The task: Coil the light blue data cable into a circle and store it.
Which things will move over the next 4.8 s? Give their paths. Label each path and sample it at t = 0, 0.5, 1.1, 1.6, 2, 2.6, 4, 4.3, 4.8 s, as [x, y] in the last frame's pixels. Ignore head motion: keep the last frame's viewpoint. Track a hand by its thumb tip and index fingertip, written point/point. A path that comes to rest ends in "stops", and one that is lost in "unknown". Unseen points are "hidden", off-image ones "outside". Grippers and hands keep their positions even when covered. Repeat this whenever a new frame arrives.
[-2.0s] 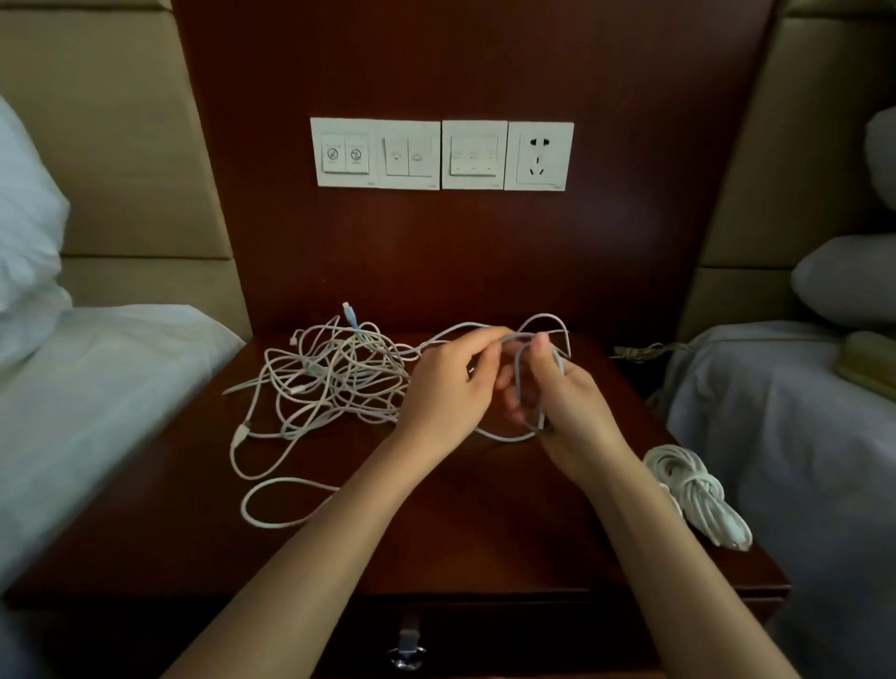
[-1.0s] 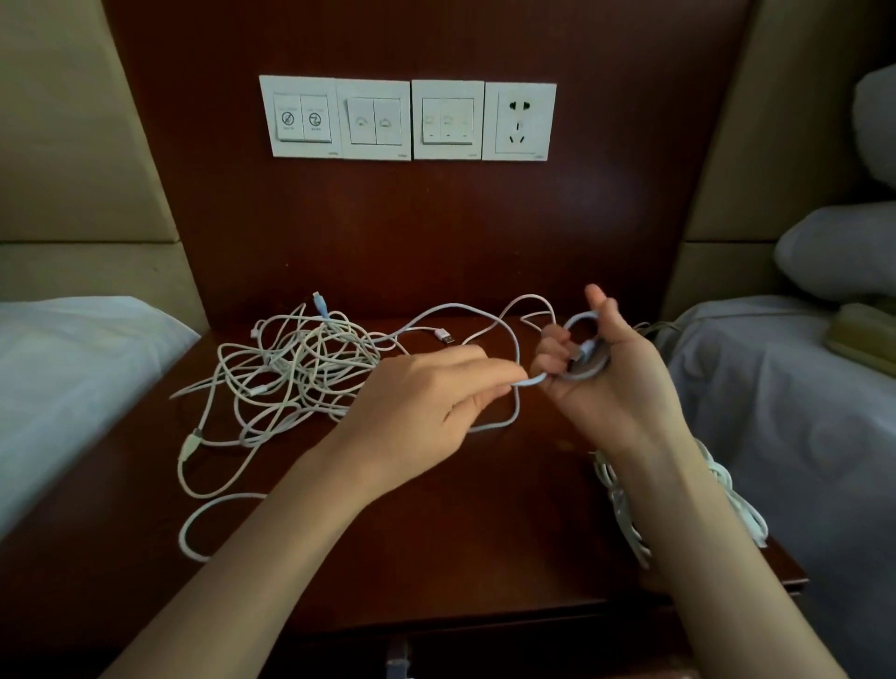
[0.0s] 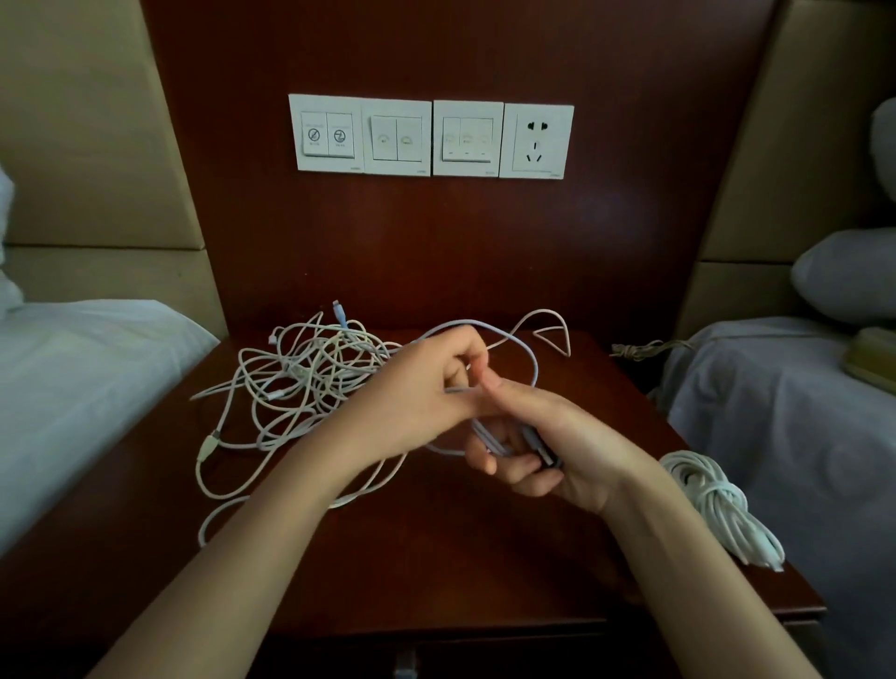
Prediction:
light blue data cable: [493, 434] [495, 412] [572, 380] [623, 389] [580, 408] [520, 438] [575, 390] [580, 404] [516, 437]
left hand: [515, 393]/[486, 381] [492, 355]/[470, 388] [500, 378]/[542, 346] [482, 412]/[531, 402] [522, 474]/[569, 430] [535, 408]/[487, 390] [497, 402]/[513, 406] [505, 431]/[516, 437] [548, 462]/[487, 424]
right hand: [460, 381]/[446, 403] [471, 397]/[446, 415] [611, 329]/[548, 324] [670, 336]/[618, 320] [603, 333]/[569, 346] [518, 336]/[445, 414] [626, 345]/[567, 333] [617, 345]/[574, 341] [498, 359]/[463, 406]

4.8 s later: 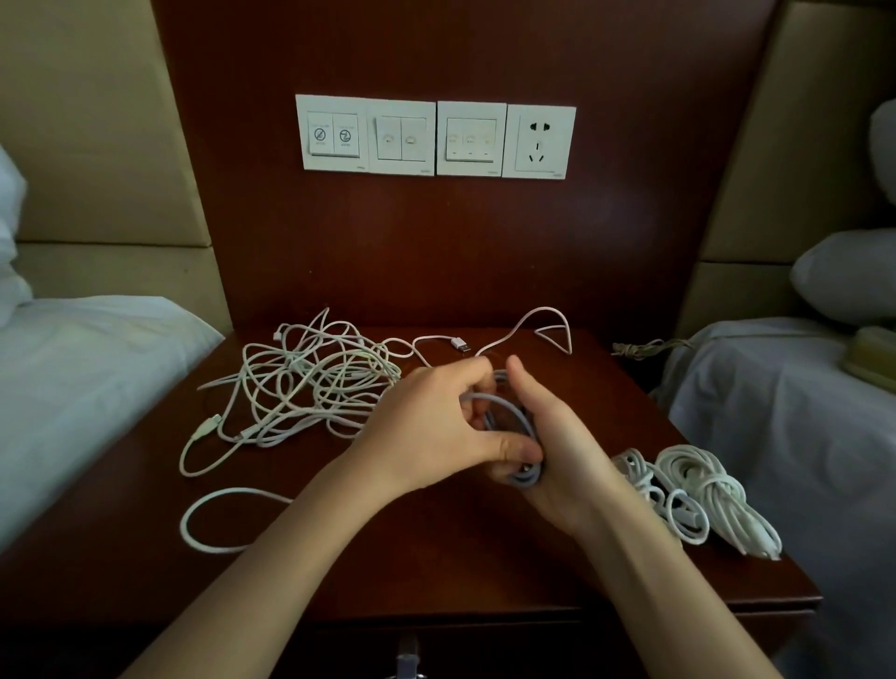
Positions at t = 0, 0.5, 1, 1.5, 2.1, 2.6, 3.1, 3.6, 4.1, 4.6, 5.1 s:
light blue data cable: [518, 427] [501, 448] [496, 441] [532, 397] [577, 406] [558, 401] [528, 401] [537, 434] [522, 417] [506, 396] [505, 409]
left hand: [550, 451]/[490, 415] [487, 439]/[463, 405] [486, 389]/[482, 405] [470, 370]/[498, 350] [528, 422]/[515, 444] [521, 399]/[529, 408] [493, 365]/[515, 323] [534, 376]/[522, 408] [522, 380]/[494, 381] [498, 347]/[505, 390] [503, 364]/[499, 407]
right hand: [501, 351]/[466, 397] [452, 394]/[428, 429] [464, 384]/[427, 421] [561, 339]/[491, 339] [619, 355]/[579, 354] [592, 347]/[541, 354] [523, 342]/[490, 391] [543, 338]/[488, 448] [488, 379]/[491, 440] [527, 354]/[527, 412] [526, 362]/[520, 412]

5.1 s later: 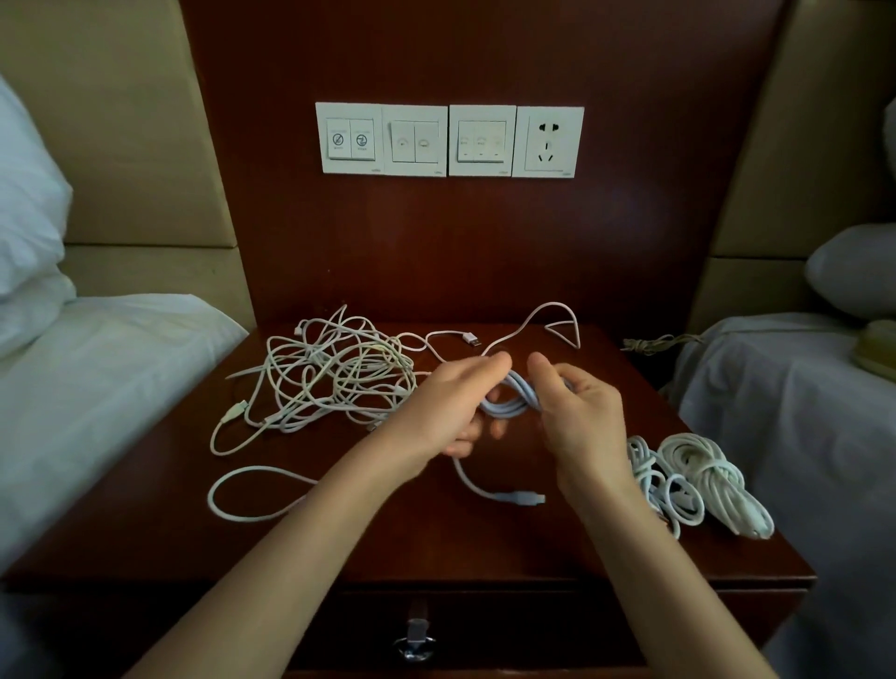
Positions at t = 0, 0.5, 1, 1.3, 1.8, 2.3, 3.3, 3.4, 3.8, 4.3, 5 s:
light blue data cable: [510, 396] [497, 417] [519, 377] [537, 375] [508, 380] [490, 364] [515, 354] [520, 363] [502, 381] [511, 414] [541, 376]
left hand: [507, 354]/[503, 394] [522, 363]/[501, 389] [516, 383]/[541, 402] [530, 389]/[562, 387] [507, 390]/[523, 404] [498, 351]/[510, 391] [505, 371]/[499, 381] [510, 368]/[514, 380] [486, 371]/[503, 384] [505, 406]/[516, 406] [514, 393]/[517, 405]
right hand: [530, 353]/[524, 398] [491, 362]/[494, 411] [545, 346]/[534, 388] [574, 338]/[559, 385] [530, 346]/[531, 372] [521, 347]/[518, 364] [518, 358]/[526, 352] [512, 364]/[529, 357] [499, 366]/[500, 369] [483, 397]/[463, 381] [521, 373]/[524, 361]

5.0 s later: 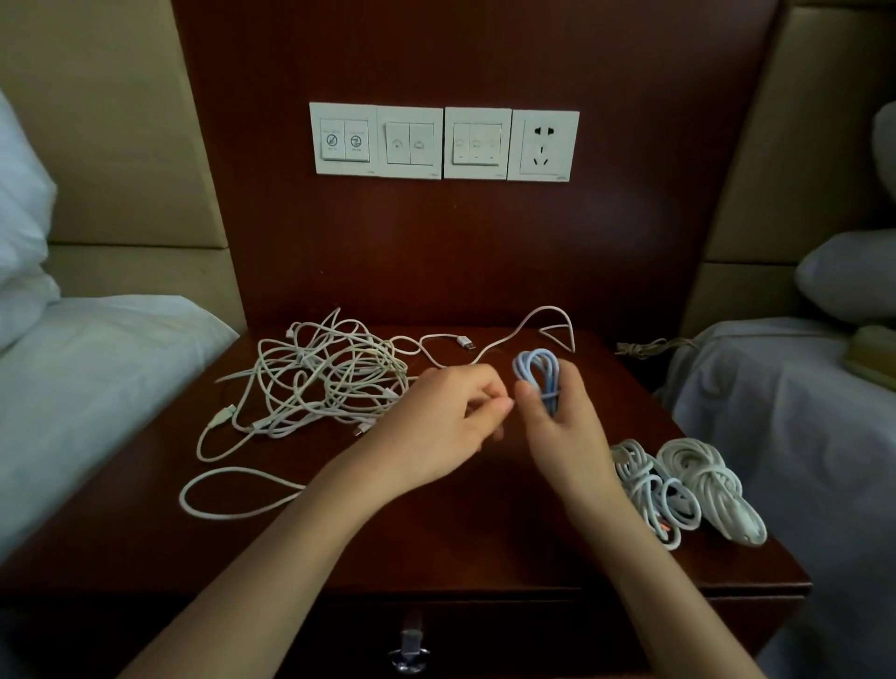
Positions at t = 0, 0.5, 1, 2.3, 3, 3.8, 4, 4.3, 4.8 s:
light blue data cable: [538, 381] [523, 387] [514, 385] [482, 392] [481, 396] [640, 420] [683, 451] [704, 468] [726, 472]
left hand: [511, 398]/[513, 410] [504, 399]/[523, 406] [494, 370]/[506, 371] [480, 374]/[451, 361] [481, 364]/[478, 350] [607, 393]/[620, 379] [642, 404]/[648, 396] [664, 425]/[663, 430] [655, 415]/[669, 430]
right hand: [517, 377]/[520, 365] [528, 376]/[506, 370] [504, 382]/[497, 378] [483, 394]/[478, 359] [487, 379]/[481, 344] [635, 414]/[633, 366] [706, 437]/[693, 415] [687, 459]/[669, 427] [669, 442]/[645, 405]

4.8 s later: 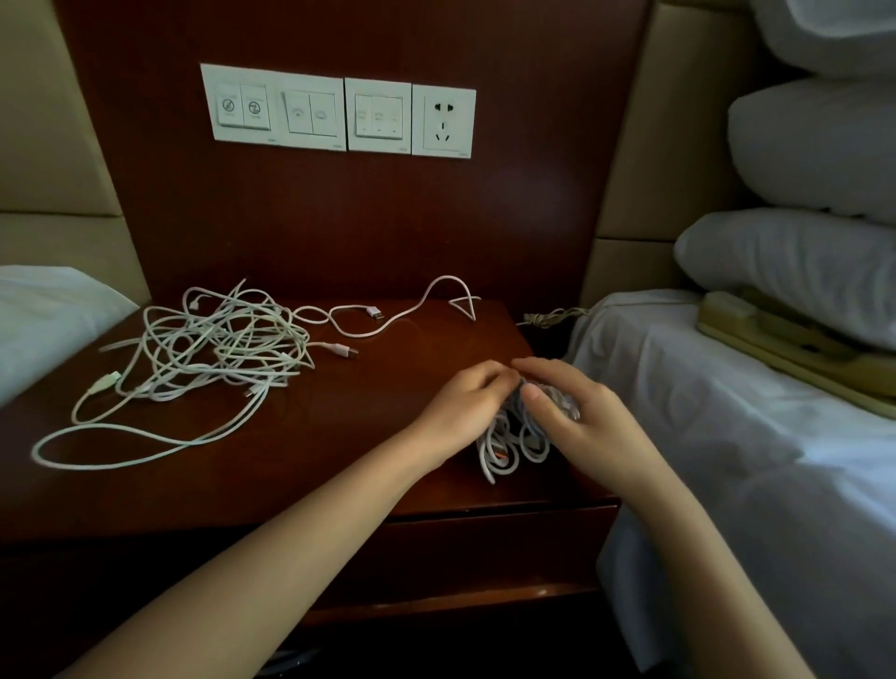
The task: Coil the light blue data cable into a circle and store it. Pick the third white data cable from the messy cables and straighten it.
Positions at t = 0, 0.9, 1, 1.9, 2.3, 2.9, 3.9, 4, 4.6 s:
white data cable: [347, 307] [350, 303] [347, 303] [368, 241] [387, 274] [360, 261] [278, 59] [276, 89] [321, 105]
left hand: [516, 364]/[530, 377] [378, 332]/[376, 332] [383, 322]/[376, 317] [363, 239]/[380, 238] [391, 282]/[404, 282] [323, 300]/[316, 313] [278, 13]/[296, 35] [287, 27]/[305, 49] [302, 199]/[303, 215]
right hand: [516, 383]/[502, 354] [401, 339]/[399, 337] [403, 338]/[399, 337] [387, 291]/[391, 271] [400, 289]/[398, 288] [426, 263]/[400, 266] [270, 136]/[289, 126] [259, 143]/[249, 158] [384, 82]/[358, 75]

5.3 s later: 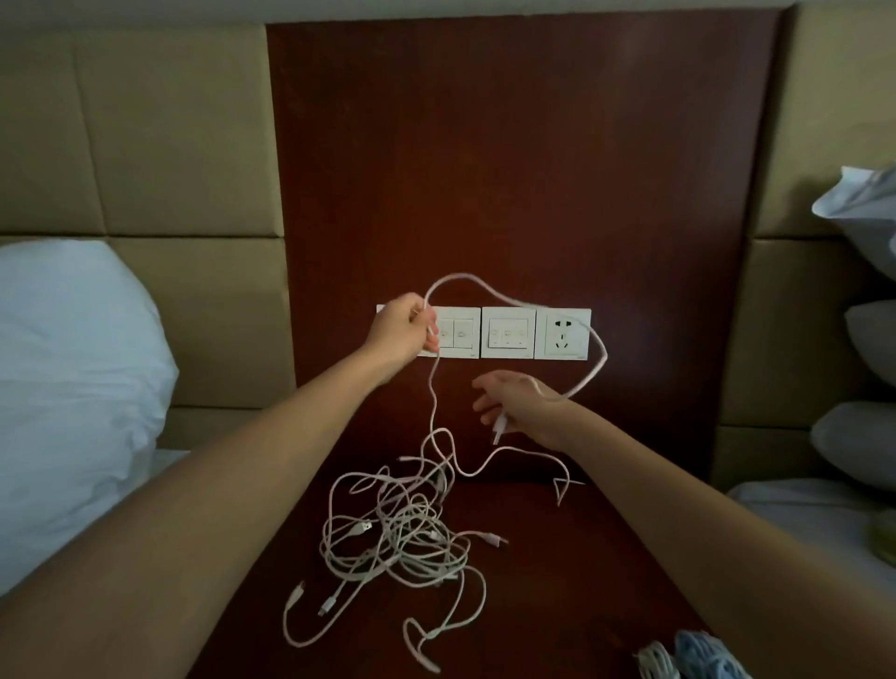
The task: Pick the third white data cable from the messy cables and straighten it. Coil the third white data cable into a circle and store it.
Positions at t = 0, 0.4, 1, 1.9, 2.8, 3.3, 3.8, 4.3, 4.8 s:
white data cable: [469, 280] [474, 310] [501, 398] [512, 480] [560, 550] [554, 592] [518, 586] [512, 619] [519, 564]
left hand: [424, 308]/[434, 319] [453, 314]/[472, 325] [455, 384]/[460, 379] [506, 478]/[539, 432] [540, 584]/[561, 549] [544, 592]/[536, 586] [521, 563]/[506, 559] [524, 560]/[526, 575] [516, 549]/[529, 550]
right hand: [482, 384]/[473, 386] [470, 382]/[461, 392] [532, 394]/[518, 402] [489, 524]/[488, 554] [602, 514]/[569, 495] [574, 517]/[561, 500] [502, 553]/[481, 582] [503, 598]/[473, 594] [522, 539]/[501, 570]

